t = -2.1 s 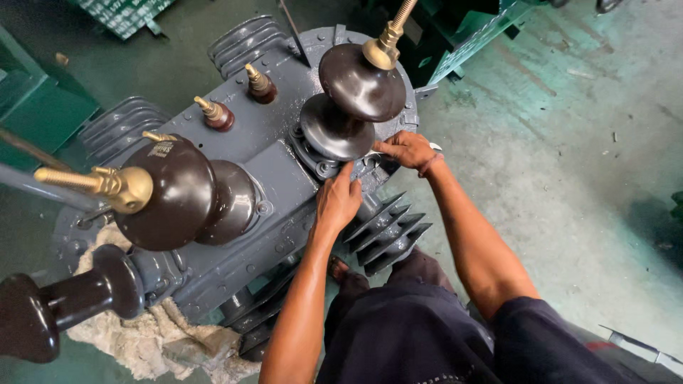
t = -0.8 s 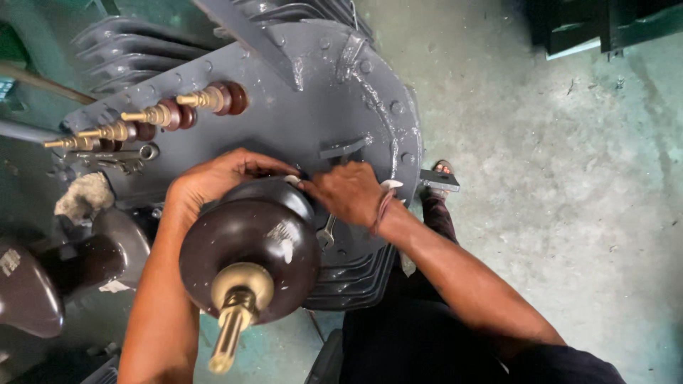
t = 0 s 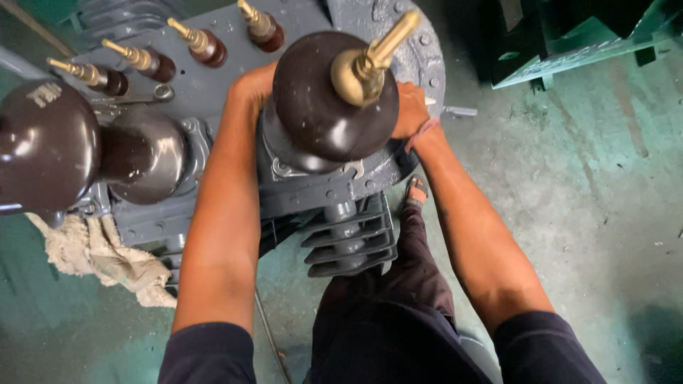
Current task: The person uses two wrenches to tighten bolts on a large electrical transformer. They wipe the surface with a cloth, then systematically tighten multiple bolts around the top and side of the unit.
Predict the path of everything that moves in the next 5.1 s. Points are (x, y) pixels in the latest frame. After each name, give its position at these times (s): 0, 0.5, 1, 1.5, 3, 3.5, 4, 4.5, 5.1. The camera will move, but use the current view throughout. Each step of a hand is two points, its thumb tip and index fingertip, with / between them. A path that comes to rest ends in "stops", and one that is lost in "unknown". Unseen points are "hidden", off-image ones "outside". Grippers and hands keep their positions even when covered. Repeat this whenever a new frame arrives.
larger silver open-ended wrench: (425, 101) (434, 103) (383, 73) (328, 41) (312, 62) (327, 77) (373, 8) (499, 181) (447, 163)
left hand: (310, 69)/(316, 64) (321, 61)/(325, 58) (292, 105)/(263, 69) (304, 126)/(281, 95) (295, 123)/(275, 93) (297, 133)/(279, 101) (296, 131)/(276, 101) (283, 256)/(273, 245) (384, 358)/(384, 351)
right hand: (357, 116)/(364, 98) (354, 115)/(364, 95) (445, 50)/(444, 34) (318, 68)/(332, 51) (300, 74)/(322, 63) (315, 85)/(345, 80) (369, 11)/(395, 12) (486, 191)/(502, 194) (436, 169)/(465, 170)

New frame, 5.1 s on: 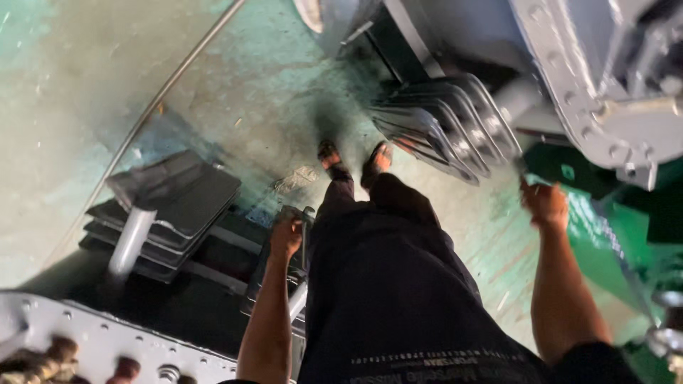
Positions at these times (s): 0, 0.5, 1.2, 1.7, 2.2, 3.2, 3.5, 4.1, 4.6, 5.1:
larger silver open-ended wrench: (526, 181) (466, 158) (369, 121) (429, 63) (460, 131) (618, 149) (612, 158) (604, 171) outside outside
silver open-ended wrench: (638, 106) (638, 106) (638, 106) (638, 106) (638, 106) (638, 106) (639, 124) (641, 150) outside outside
left hand: (304, 217)/(305, 213) (309, 206)/(311, 201) (167, 76)/(171, 65) (201, 70)/(211, 66) outside outside outside outside outside outside
right hand: (518, 175)/(521, 197) (434, 217)/(435, 217) (359, 122)/(362, 133) (427, 56)/(424, 79) (440, 105)/(428, 124) (598, 122)/(633, 143) (603, 129)/(632, 156) (606, 153)/(579, 163) outside outside

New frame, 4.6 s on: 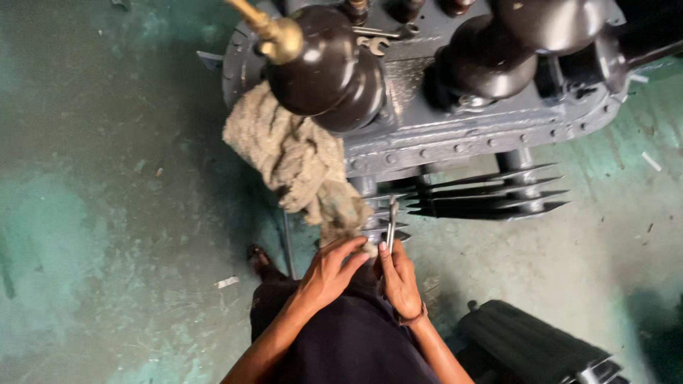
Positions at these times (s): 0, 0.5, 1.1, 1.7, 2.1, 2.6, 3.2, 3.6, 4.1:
larger silver open-ended wrench: (392, 229) (292, 251) (291, 212) (359, 204) (408, 304) (455, 224) (220, 177) (205, 73) (202, 47)
silver open-ended wrench: (392, 229) (303, 251) (298, 213) (363, 206) (416, 309) (458, 226) (448, 238) (264, 164) (370, 111)
beige cloth rag: (299, 160) (299, 160) (299, 160) (308, 165) (315, 232) (378, 219) (345, 211) stops
left hand: (361, 256)/(359, 239) (308, 249)/(317, 251) (288, 208)/(303, 193) (294, 139)/(271, 97) (274, 263)/(275, 240) (318, 256)/(311, 238) (230, 182)/(235, 184) (232, 85)/(242, 98) (234, 65)/(257, 75)
right hand: (387, 246)/(382, 256) (294, 273)/(307, 262) (293, 229)/(297, 232) (314, 206)/(352, 202) (371, 277)/(390, 278) (431, 243)/(449, 234) (434, 242)/(423, 262) (259, 171)/(254, 180) (357, 113)/(370, 114)

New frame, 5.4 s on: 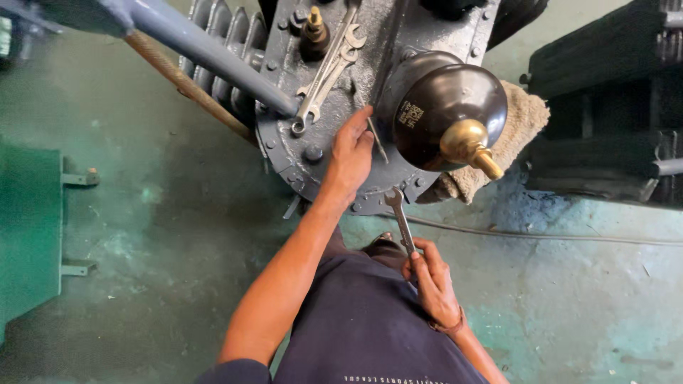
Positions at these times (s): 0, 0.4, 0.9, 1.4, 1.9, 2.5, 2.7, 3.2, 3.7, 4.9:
larger silver open-ended wrench: (375, 133) (363, 114) stops
silver open-ended wrench: (406, 233) (306, 206) (266, 228) (164, 116) (262, 296) (213, 278) (216, 271) (307, 294) (253, 211) (258, 187)
long silver ring wrench: (326, 67) (326, 67) (337, 53) (362, 149) (328, 166) (366, 258) (354, 235) (360, 302) (347, 265) (332, 215)
left hand: (366, 134)/(360, 106) (314, 189)/(317, 173) (257, 202)/(269, 196) (151, 88)/(168, 87) (242, 266)/(255, 255) (214, 246)/(227, 242) (233, 258)/(241, 248) (333, 305)/(338, 292) (257, 177)/(274, 176) (288, 138)/(294, 157)
right hand: (415, 254)/(407, 244) (334, 177)/(342, 168) (319, 66)/(326, 77) (352, 163)/(353, 180) (343, 183)/(344, 201) (365, 250)/(367, 269) (352, 231)/(350, 250) (339, 282)/(336, 281) (348, 257)/(341, 272) (323, 200)/(337, 216)

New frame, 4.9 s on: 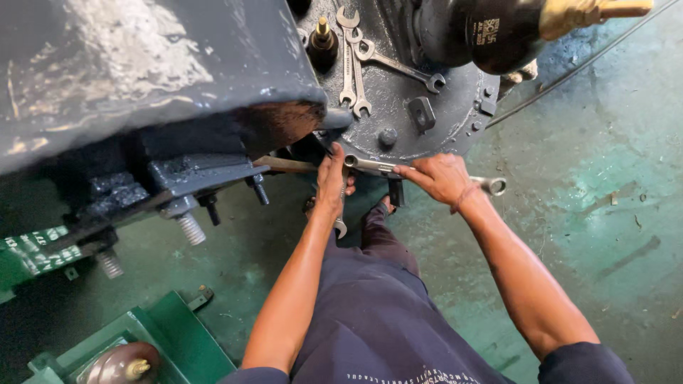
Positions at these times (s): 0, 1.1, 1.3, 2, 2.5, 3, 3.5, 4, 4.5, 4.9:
silver open-ended wrench: (341, 199) (337, 193) (328, 194) (355, 212) (381, 211) (378, 211) (377, 207) (369, 247) (391, 246) (409, 268)
long silver ring wrench: (423, 174) (401, 184) (421, 181) (466, 205) (454, 161) (449, 170) (396, 214) (388, 239) (365, 230) (334, 212)
left hand: (336, 144)/(349, 156) (341, 131)/(343, 146) (337, 169)/(344, 165) (361, 187)/(365, 185) (362, 180)/(370, 179) (365, 159)/(362, 162) (374, 148)/(369, 152) (357, 214)/(368, 217) (366, 185)/(359, 179) (357, 173)/(357, 176)
right hand: (401, 170)/(419, 174) (392, 176)/(406, 193) (413, 178)/(431, 194) (458, 200)/(471, 217) (440, 164)/(464, 164) (430, 172)/(459, 178) (394, 217)/(395, 235) (385, 262)/(397, 249) (384, 265)/(381, 257) (405, 279)/(403, 276)

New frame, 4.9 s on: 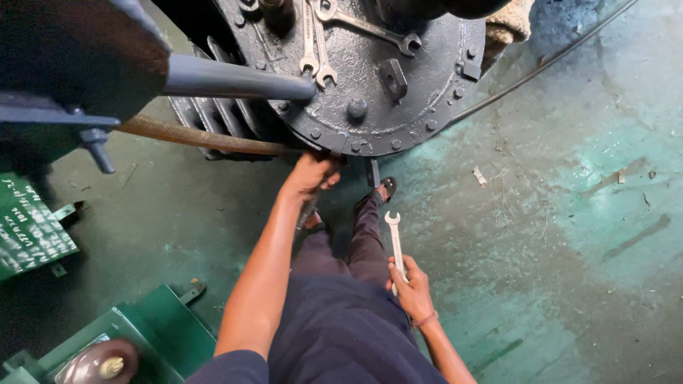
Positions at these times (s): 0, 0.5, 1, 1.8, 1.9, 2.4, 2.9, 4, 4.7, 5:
silver open-ended wrench: (397, 254) (407, 201) (395, 174) (399, 178) (396, 174) stops
long silver ring wrench: (315, 197) (311, 197) (321, 228) (375, 226) (370, 222) (323, 202) (307, 211) (343, 217) (345, 212) (282, 196)
left hand: (338, 155)/(338, 158) (339, 171)/(345, 174) (340, 181)/(350, 186) (364, 232)/(364, 224) (351, 219)/(348, 206) (340, 184)/(340, 185) (316, 206)/(324, 202) (347, 194)/(351, 183) (351, 187)/(348, 175) (325, 179)/(324, 178)
right hand: (392, 265)/(390, 262) (417, 204)/(420, 222) (404, 174)/(420, 190) (403, 175)/(419, 196) (400, 172)/(416, 193) stops

